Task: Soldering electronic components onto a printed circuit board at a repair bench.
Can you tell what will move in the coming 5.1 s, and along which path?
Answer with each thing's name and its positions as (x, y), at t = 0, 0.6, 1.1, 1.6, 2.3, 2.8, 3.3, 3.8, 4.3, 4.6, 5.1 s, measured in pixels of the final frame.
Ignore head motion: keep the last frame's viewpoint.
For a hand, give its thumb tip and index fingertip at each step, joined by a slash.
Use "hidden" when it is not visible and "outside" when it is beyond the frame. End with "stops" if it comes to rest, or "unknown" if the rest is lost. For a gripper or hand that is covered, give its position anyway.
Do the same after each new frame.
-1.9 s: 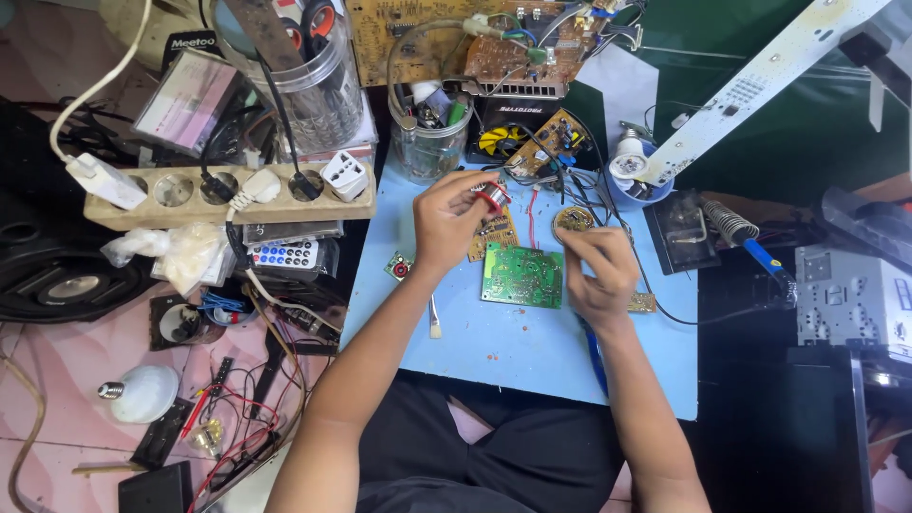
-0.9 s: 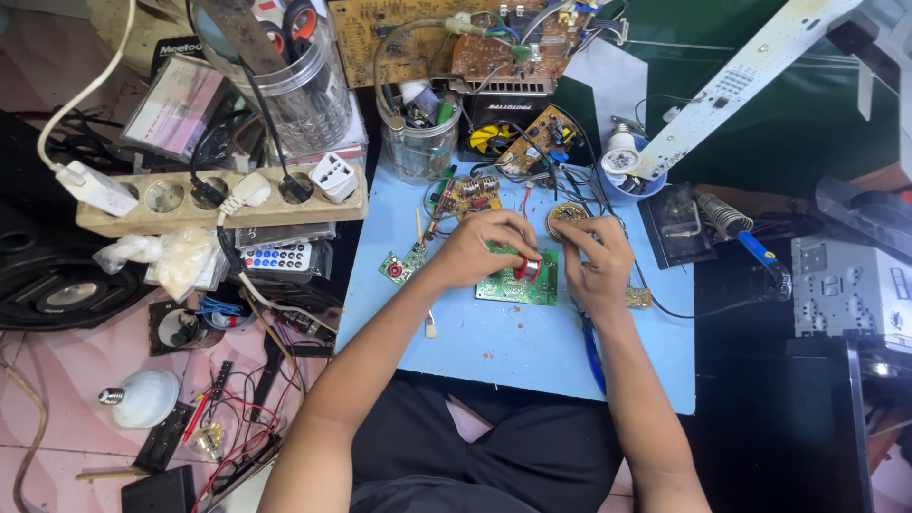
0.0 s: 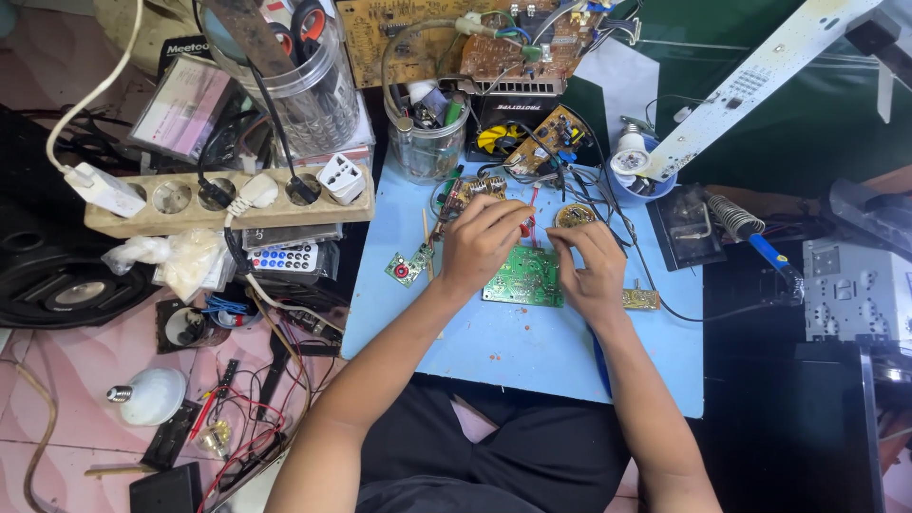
red solder wire spool: (526, 225) (523, 227) (507, 216) (523, 222) (510, 195) (536, 219) (530, 216) (513, 206) (511, 218) (514, 216) (507, 214)
left hand: (512, 212)/(530, 212) (521, 218)/(532, 214) (503, 213)/(515, 187) (517, 212)/(535, 200) (511, 200)/(513, 178) (536, 226)/(543, 201) (538, 221)/(539, 201) (523, 209)/(523, 190) (526, 217)/(528, 200) stops
right hand: (557, 234)/(546, 231) (581, 225)/(566, 220) (574, 227)/(563, 223) (569, 231)/(575, 210) (592, 218)/(587, 217) (578, 223)/(578, 218) (568, 229)/(573, 221) (609, 218)/(611, 215) (628, 233)/(622, 225) (617, 233)/(611, 232) (611, 234)/(608, 240)

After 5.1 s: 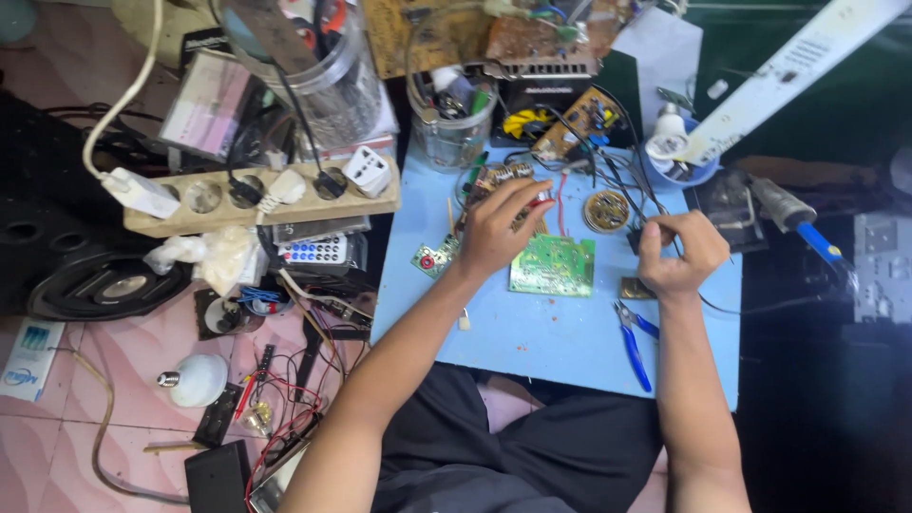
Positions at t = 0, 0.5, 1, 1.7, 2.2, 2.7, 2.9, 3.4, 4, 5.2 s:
blue soldering iron: (815, 241) (815, 241) (815, 241) (815, 241) (815, 241) (821, 237) (816, 234) (819, 238) (812, 234) (815, 269)
right hand: (648, 219)/(644, 224) (637, 215)/(629, 226) (637, 246)/(627, 239) (719, 251)/(716, 262) (809, 248)/(834, 251) (837, 227)/(839, 236) (834, 225)/(834, 238) (837, 240)/(827, 250) (828, 229)/(823, 236) (817, 273)/(831, 265)

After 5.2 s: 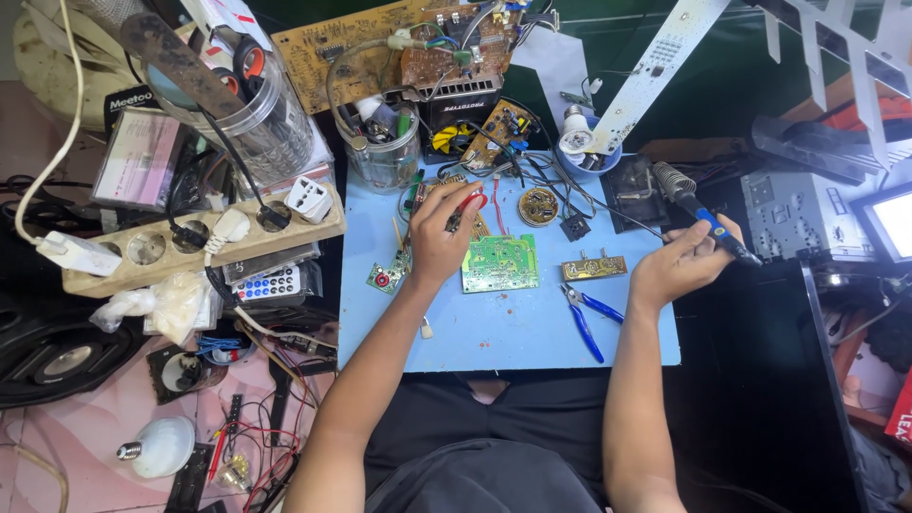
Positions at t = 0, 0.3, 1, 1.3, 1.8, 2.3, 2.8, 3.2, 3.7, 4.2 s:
red solder wire spool: (475, 200) (474, 201) (457, 190) (447, 186) (438, 178) stops
blue soldering iron: (708, 222) (704, 231) (633, 231) (601, 208) (606, 197) (602, 199) (602, 203) (600, 204) stops
left hand: (477, 196)/(480, 181) (477, 197)/(481, 181) (460, 189)/(461, 173) (450, 184)/(450, 169) (439, 175)/(438, 159) stops
right hand: (710, 224)/(720, 216) (713, 241)/(723, 232) (658, 234)/(660, 222) (638, 213)/(631, 203) (630, 196)/(633, 192) (634, 201)/(626, 195) (618, 202)/(624, 197) (628, 204)/(622, 198) (626, 208)/(616, 198) (633, 211)/(622, 202)

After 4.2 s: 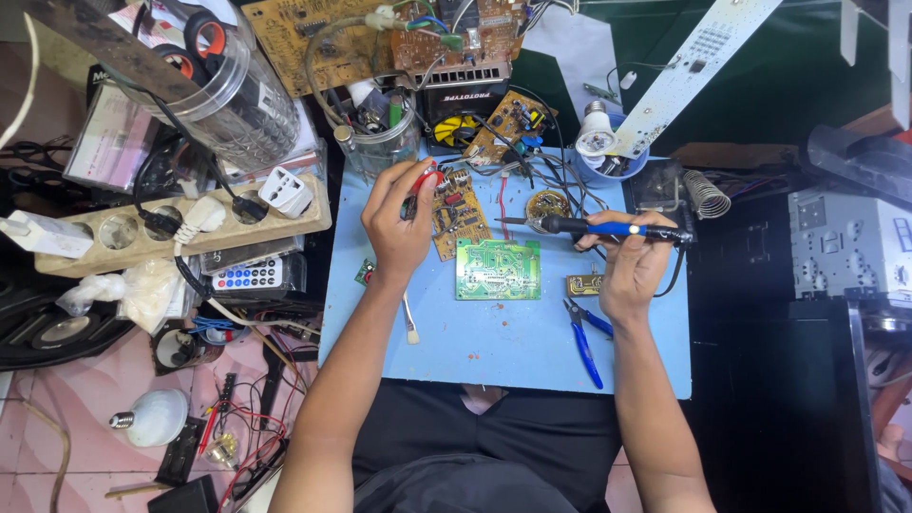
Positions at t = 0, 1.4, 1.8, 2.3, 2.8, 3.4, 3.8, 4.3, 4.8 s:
red solder wire spool: (426, 177) (429, 177) (428, 177) (427, 178) (428, 179) (427, 178) (470, 225) (457, 234) (462, 248)
blue soldering iron: (600, 228) (596, 221) (593, 221) (594, 221) (591, 227) (596, 233) (619, 231) (609, 223) (579, 208)
left hand: (428, 174)/(428, 157) (430, 174)/(430, 158) (430, 175)/(429, 158) (429, 175)/(428, 158) (429, 175)/(428, 158) (429, 176)/(429, 159) (480, 231)/(478, 207) (469, 238)/(470, 218) (475, 251)/(473, 230)
right hand: (644, 236)/(633, 222) (621, 232)/(628, 225) (619, 231)/(625, 225) (612, 231)/(624, 227) (618, 231)/(623, 225) (620, 230)/(632, 228) (642, 228)/(635, 220) (602, 216)/(610, 207) (563, 216)/(568, 199)

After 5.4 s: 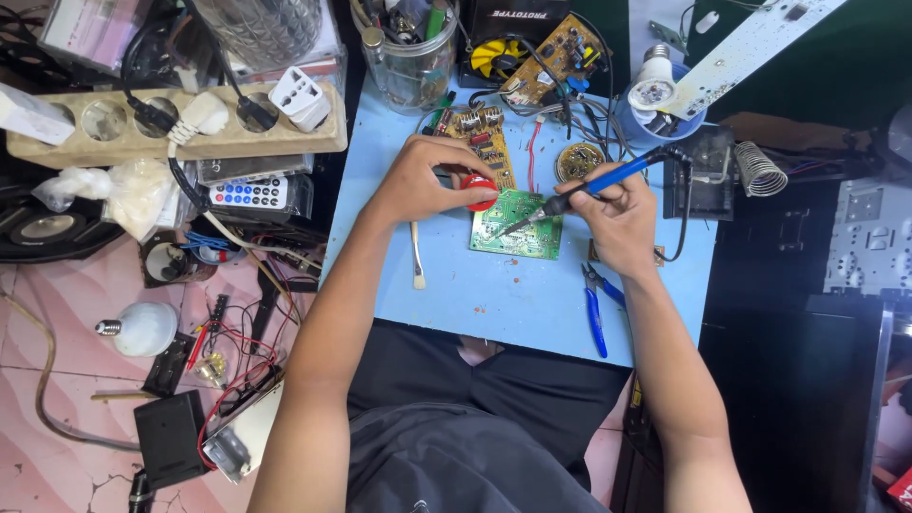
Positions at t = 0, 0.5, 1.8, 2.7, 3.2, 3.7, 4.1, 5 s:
blue soldering iron: (591, 187) (575, 194) stops
right hand: (573, 193)/(585, 178) (555, 203)/(569, 186) stops

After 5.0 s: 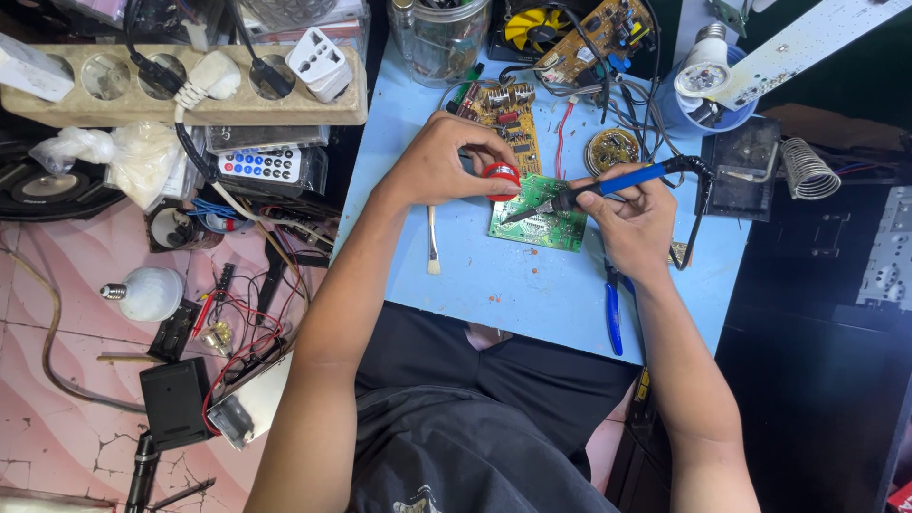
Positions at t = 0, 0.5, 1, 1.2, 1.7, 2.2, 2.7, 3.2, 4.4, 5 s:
right hand: (582, 192)/(600, 177) (579, 195)/(599, 177) (581, 192)/(600, 177) (584, 191)/(602, 176) (587, 190)/(605, 176) (585, 190)/(602, 176) (584, 190)/(600, 176) (584, 189)/(600, 176) (588, 189)/(605, 178) (601, 182)/(618, 171)

